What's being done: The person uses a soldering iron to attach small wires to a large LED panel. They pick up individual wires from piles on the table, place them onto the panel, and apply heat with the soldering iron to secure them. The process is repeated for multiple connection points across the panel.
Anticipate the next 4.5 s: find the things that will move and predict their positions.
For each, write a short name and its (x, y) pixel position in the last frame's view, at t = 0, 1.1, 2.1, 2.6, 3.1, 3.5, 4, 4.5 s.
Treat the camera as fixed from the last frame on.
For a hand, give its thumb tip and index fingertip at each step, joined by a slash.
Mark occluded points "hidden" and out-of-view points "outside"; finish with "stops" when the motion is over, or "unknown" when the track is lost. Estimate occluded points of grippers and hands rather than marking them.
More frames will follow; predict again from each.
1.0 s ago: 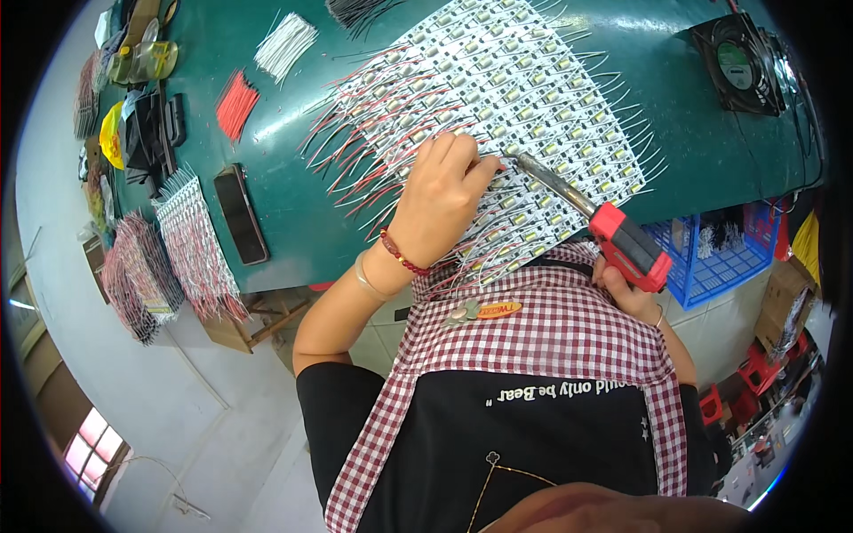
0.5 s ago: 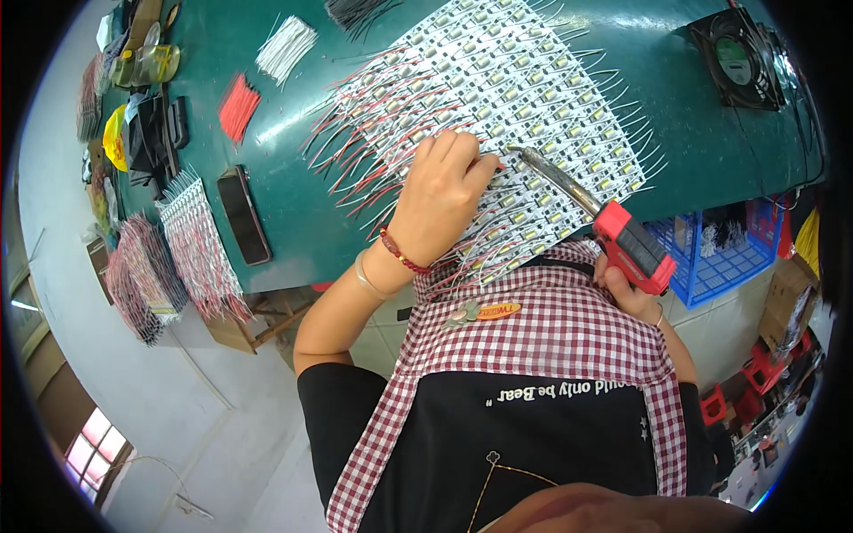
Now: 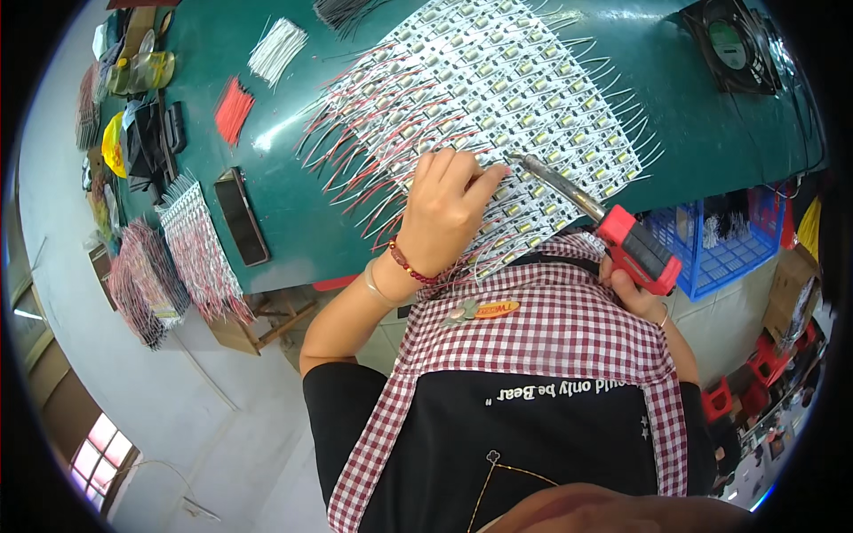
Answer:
left hand: (483, 186)/(501, 172) (485, 185)/(501, 169) (491, 198)/(498, 180) (490, 195)/(501, 184) (496, 193)/(497, 187) (495, 195)/(502, 186) (493, 195)/(507, 182) (460, 192)/(476, 181)

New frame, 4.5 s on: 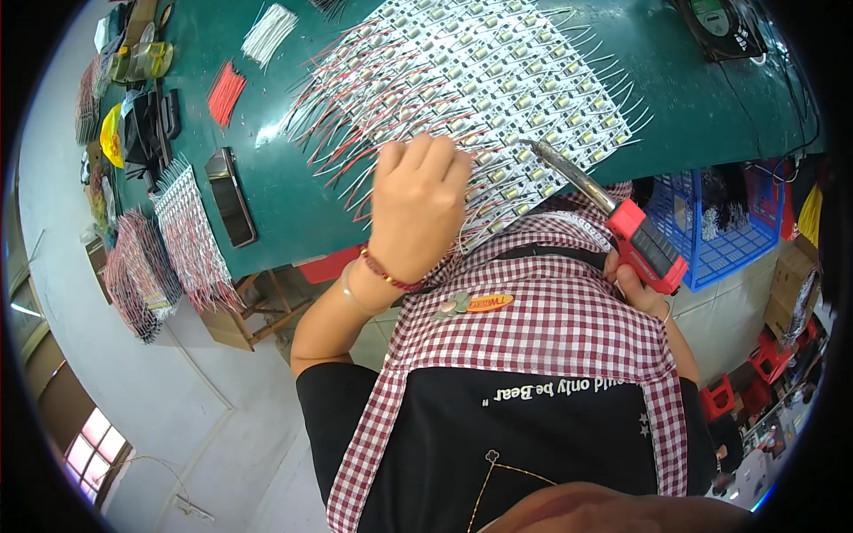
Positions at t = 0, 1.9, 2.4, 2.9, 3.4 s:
red and black soldering iron: (628, 221) (632, 239) (619, 249) (619, 250) hidden
left hand: (454, 170)/(471, 157) (488, 198)/(502, 180) (498, 196)/(511, 180) stops
right hand: (609, 272)/(608, 252) (615, 285)/(612, 279) (607, 293)/(609, 280) (607, 295)/(609, 282) unknown

